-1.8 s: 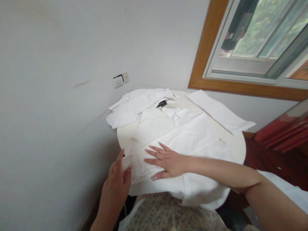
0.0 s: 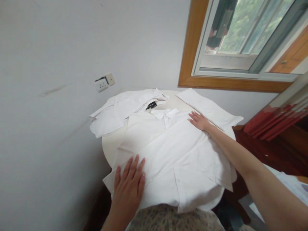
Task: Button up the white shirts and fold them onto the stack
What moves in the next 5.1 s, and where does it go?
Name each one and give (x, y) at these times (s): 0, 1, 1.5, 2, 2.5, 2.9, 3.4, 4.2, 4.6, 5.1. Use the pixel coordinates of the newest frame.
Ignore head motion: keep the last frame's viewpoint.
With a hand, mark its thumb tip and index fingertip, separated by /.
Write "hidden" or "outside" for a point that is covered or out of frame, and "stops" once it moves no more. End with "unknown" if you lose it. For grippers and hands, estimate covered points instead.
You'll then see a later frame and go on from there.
white button-up shirt: (172, 157) (172, 160) (173, 160) (172, 160) (173, 160) (171, 162) (172, 162) (175, 167) stops
left hand: (142, 177)/(144, 161) (142, 176)/(145, 161) (137, 179)/(142, 164) (156, 158)/(159, 146) (153, 137)/(154, 131) (140, 114)/(143, 111) (144, 115)/(142, 113) (133, 147)/(138, 147) (134, 150)/(143, 146) (130, 166)/(141, 161)
right hand: (190, 120)/(189, 115) (189, 131)/(188, 124) (190, 131)/(188, 124) (178, 138)/(175, 129) (187, 124)/(185, 120) (188, 108)/(187, 106) (187, 112)/(187, 111) (208, 139)/(202, 137) (205, 144)/(198, 141) (215, 155)/(204, 151)

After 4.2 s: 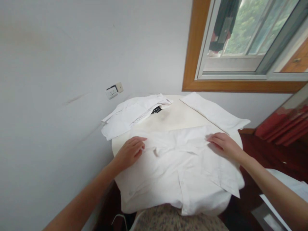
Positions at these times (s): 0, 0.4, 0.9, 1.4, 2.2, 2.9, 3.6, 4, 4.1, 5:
white button-up shirt: (178, 169) (178, 170) (179, 171) (178, 171) (178, 170) (178, 170) (174, 148) stops
left hand: (139, 149)/(144, 149) (140, 152)/(149, 148) (136, 167)/(147, 162) (169, 147)/(168, 138) (150, 146)/(147, 136) (140, 138)/(139, 136) (142, 110)/(143, 107) (165, 130)/(168, 126) (164, 131)/(167, 126) (150, 124)/(154, 122)
right hand: (211, 142)/(206, 140) (209, 147)/(202, 144) (218, 158)/(208, 154) (175, 146)/(170, 138) (196, 140)/(197, 131) (205, 132)/(206, 131) (196, 107)/(196, 105) (183, 127)/(178, 125) (184, 129)/(179, 126) (193, 123)/(188, 120)

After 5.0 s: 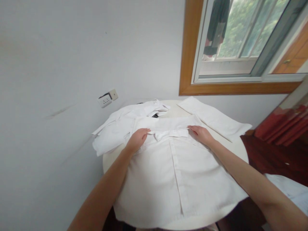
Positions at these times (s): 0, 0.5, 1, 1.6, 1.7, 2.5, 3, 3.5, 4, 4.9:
white button-up shirt: (173, 163) (173, 163) (174, 163) (175, 160) (175, 160) (176, 161) (175, 157) (174, 138) (172, 133) (169, 132)
left hand: (146, 134)/(151, 132) (152, 137)/(155, 133) (158, 140)/(163, 134) (167, 198)/(166, 186) (169, 220)/(168, 197) (145, 220)/(162, 210) (123, 187)/(130, 184) (137, 125)/(136, 124) (142, 121)/(139, 118) (133, 121)/(131, 122)
right hand: (193, 131)/(187, 128) (190, 134)/(186, 132) (184, 143)/(178, 136) (211, 201)/(196, 182) (214, 218)/(197, 191) (234, 195)/(211, 184) (243, 175)/(234, 171) (211, 123)/(210, 125) (197, 118)/(197, 117) (202, 113)/(203, 113)

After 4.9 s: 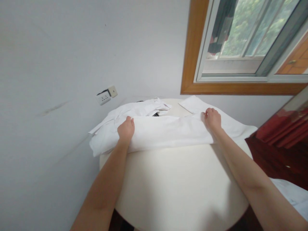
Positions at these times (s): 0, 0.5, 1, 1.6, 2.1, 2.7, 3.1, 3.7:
white button-up shirt: (170, 132) (170, 132) (169, 133) (174, 135) (182, 167) (180, 162) (178, 164) (177, 165)
left hand: (132, 120)/(130, 120) (132, 119)/(128, 115) (165, 133)/(165, 127) (165, 137)/(164, 129) (165, 166)/(166, 154) (139, 139)/(135, 141) (138, 136)/(133, 136) (153, 176)/(155, 160)
right hand: (206, 113)/(206, 113) (200, 113)/(202, 112) (172, 135)/(172, 126) (190, 133)/(191, 127) (214, 155)/(212, 146) (222, 132)/(224, 133) (205, 142)/(203, 136) (190, 171)/(188, 153)

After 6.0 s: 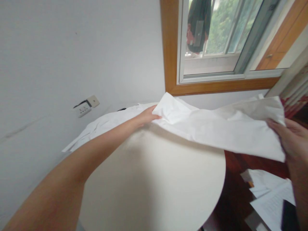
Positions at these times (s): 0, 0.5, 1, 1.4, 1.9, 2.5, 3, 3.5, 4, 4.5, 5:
white button-up shirt: (217, 128) (197, 120) (199, 121) (195, 123) stops
white button-up shirt: (106, 126) (106, 126) (106, 126) (106, 126) (110, 129) (115, 141) (133, 170) (143, 188) (151, 185) (163, 191) (163, 188)
right hand: (269, 122)/(268, 118) (215, 129)/(216, 127) (213, 135)/(228, 127) (198, 132)/(204, 121) (157, 155)/(153, 148) (158, 154)/(154, 149) (159, 153)/(157, 151) unknown

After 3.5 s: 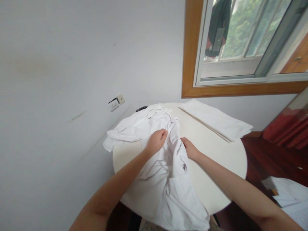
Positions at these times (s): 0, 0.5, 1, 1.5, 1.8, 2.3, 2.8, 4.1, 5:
white button-up shirt: (166, 171) (171, 170) (182, 178) (181, 177) (182, 179) (182, 172) (182, 168) (185, 172) (183, 173)
left hand: (167, 133)/(169, 136) (168, 144)/(166, 136) (170, 144)/(168, 135) (168, 144)/(166, 135) (171, 157)/(168, 146) (170, 136)/(169, 131) (166, 132)/(167, 128) (167, 137)/(166, 131) (150, 134)/(147, 133)

